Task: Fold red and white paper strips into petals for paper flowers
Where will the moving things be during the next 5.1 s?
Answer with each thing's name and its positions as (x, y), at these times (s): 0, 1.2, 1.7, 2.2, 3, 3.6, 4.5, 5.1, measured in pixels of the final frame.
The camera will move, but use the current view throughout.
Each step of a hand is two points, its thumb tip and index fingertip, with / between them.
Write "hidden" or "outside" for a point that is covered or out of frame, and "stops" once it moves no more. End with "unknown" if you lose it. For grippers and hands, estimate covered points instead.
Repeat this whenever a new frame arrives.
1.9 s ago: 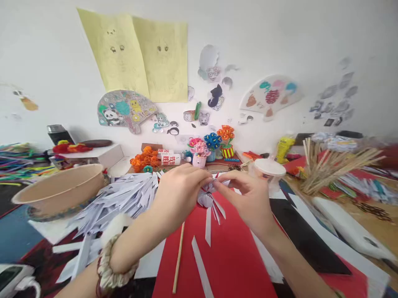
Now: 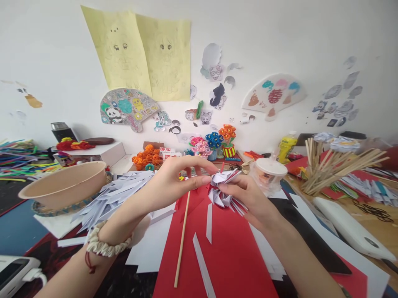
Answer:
red and white folded paper flower: (223, 190) (218, 181) (212, 175) (208, 178) (209, 185) stops
left hand: (210, 177)/(217, 178) (204, 178)/(198, 178) (193, 171)/(193, 178) (195, 170)/(197, 175) (201, 174)/(205, 180) (196, 176)/(197, 184) (204, 182)/(205, 182) (201, 175)/(206, 181)
right hand: (216, 186)/(216, 190) (216, 176)/(215, 173) (236, 184)/(228, 166) (219, 180)/(216, 178) (224, 180)/(217, 183) (220, 183)/(213, 186) stops

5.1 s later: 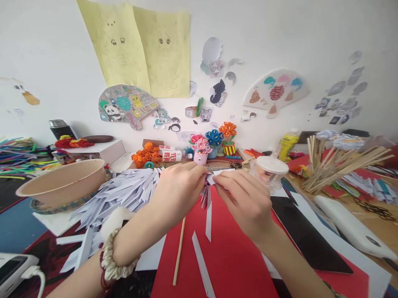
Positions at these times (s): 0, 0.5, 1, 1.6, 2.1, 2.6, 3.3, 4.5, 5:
red and white folded paper flower: (208, 184) (210, 181) (212, 183) (216, 183) (216, 179) (221, 183) (217, 165) (209, 180) (205, 181)
left hand: (201, 173)/(206, 179) (197, 173)/(202, 177) (201, 176)/(207, 180) (203, 174)/(206, 178) (199, 171)/(204, 175) (216, 185)/(215, 172) (214, 178)/(212, 158) (208, 193)/(202, 177) (202, 190)/(195, 184)
right hand: (221, 181)/(213, 184) (225, 176)/(225, 179) (217, 176)/(216, 170) (210, 182)/(209, 189) (214, 178)/(221, 196) (217, 182)/(221, 197) (232, 183)/(215, 154) (209, 188)/(215, 177) (211, 180)/(208, 168)

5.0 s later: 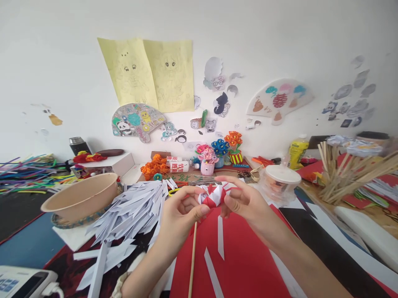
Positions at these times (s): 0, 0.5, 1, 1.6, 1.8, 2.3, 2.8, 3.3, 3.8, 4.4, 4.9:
red and white folded paper flower: (215, 195) (216, 194) (212, 201) (209, 221) (209, 221) (210, 220) (208, 219) (207, 207) (210, 202) (211, 197) (211, 199)
left hand: (213, 204)/(205, 198) (215, 209)/(210, 208) (213, 212)/(210, 212) (210, 215)/(207, 227) (210, 215)/(208, 225) (211, 213)/(207, 223) (210, 213)/(205, 220) (205, 218)/(201, 225) (199, 214)/(201, 219) (196, 207)/(198, 187) (205, 213)/(200, 179)
right hand: (221, 194)/(217, 180) (215, 202)/(214, 177) (218, 199)/(207, 183) (214, 222)/(217, 228) (213, 222)/(217, 227) (213, 214)/(216, 222) (213, 211)/(214, 222) (219, 210)/(206, 185) (216, 223)/(221, 180) (216, 217)/(230, 192) (214, 219)/(231, 195)

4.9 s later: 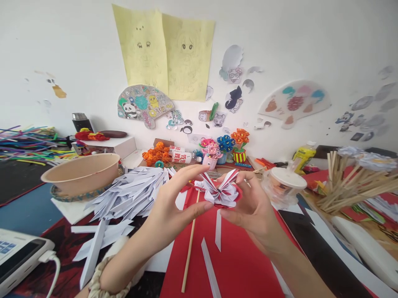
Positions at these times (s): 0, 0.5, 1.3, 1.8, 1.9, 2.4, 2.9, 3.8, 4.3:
red and white folded paper flower: (220, 190) (223, 190) (219, 195) (223, 193) (223, 193) (224, 192) (227, 198) (215, 210) (216, 212)
left hand: (212, 203)/(211, 168) (213, 206)/(215, 175) (210, 205)/(212, 213) (205, 205)/(210, 212) (204, 204)/(210, 210) (205, 203)/(208, 211) (206, 206)/(214, 212) (217, 208)/(209, 211) (217, 213)/(211, 213)
right hand: (222, 209)/(240, 188) (222, 209)/(243, 190) (222, 212)/(235, 188) (224, 209)/(237, 186) (225, 209)/(237, 186) (229, 212)/(240, 186) (232, 220)/(237, 188) (220, 221)/(220, 214) (224, 226)/(232, 223)

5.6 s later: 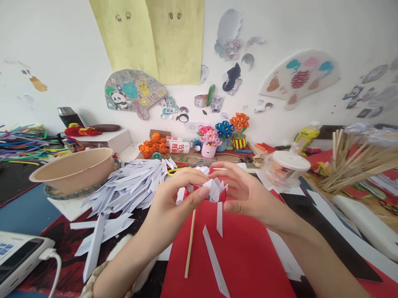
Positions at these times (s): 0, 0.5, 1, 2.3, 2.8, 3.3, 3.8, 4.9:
red and white folded paper flower: (213, 190) (217, 185) (217, 189) (224, 187) (215, 187) stops
left hand: (211, 188)/(211, 197) (211, 187)/(211, 197) (211, 190)/(212, 200) (203, 205)/(205, 180) (207, 197)/(202, 195) (206, 193)/(205, 187) (210, 196)/(204, 192) (205, 182)/(198, 191)
right hand: (218, 207)/(213, 169) (211, 202)/(204, 181) (215, 206)/(216, 190) (219, 205)/(222, 184) (218, 204)/(206, 180) (222, 203)/(207, 194) (219, 203)/(205, 188) (224, 187)/(214, 183)

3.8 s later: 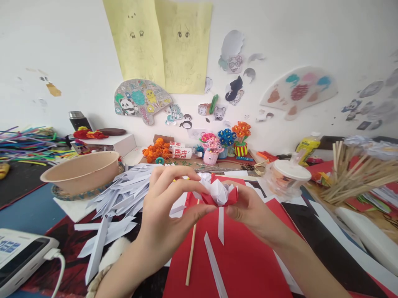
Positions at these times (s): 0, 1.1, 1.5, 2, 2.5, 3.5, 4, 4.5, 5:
red and white folded paper flower: (217, 191) (218, 191) (215, 187) (228, 189) (229, 196) (228, 194) (229, 196) (229, 193) (229, 192)
left hand: (214, 201)/(209, 197) (209, 188)/(202, 196) (210, 180)/(201, 187) (230, 178)/(219, 182) (228, 186)/(220, 188) (224, 184)/(220, 187) (224, 187)/(223, 190) (218, 182)/(219, 190) (220, 179)/(222, 188)
right hand: (223, 208)/(209, 194) (227, 193)/(218, 189) (230, 184)/(224, 163) (224, 194)/(219, 195) (225, 198)/(225, 205) (225, 196)/(226, 204) (229, 199)/(230, 209) (229, 196)/(232, 207) (230, 194)/(225, 201)

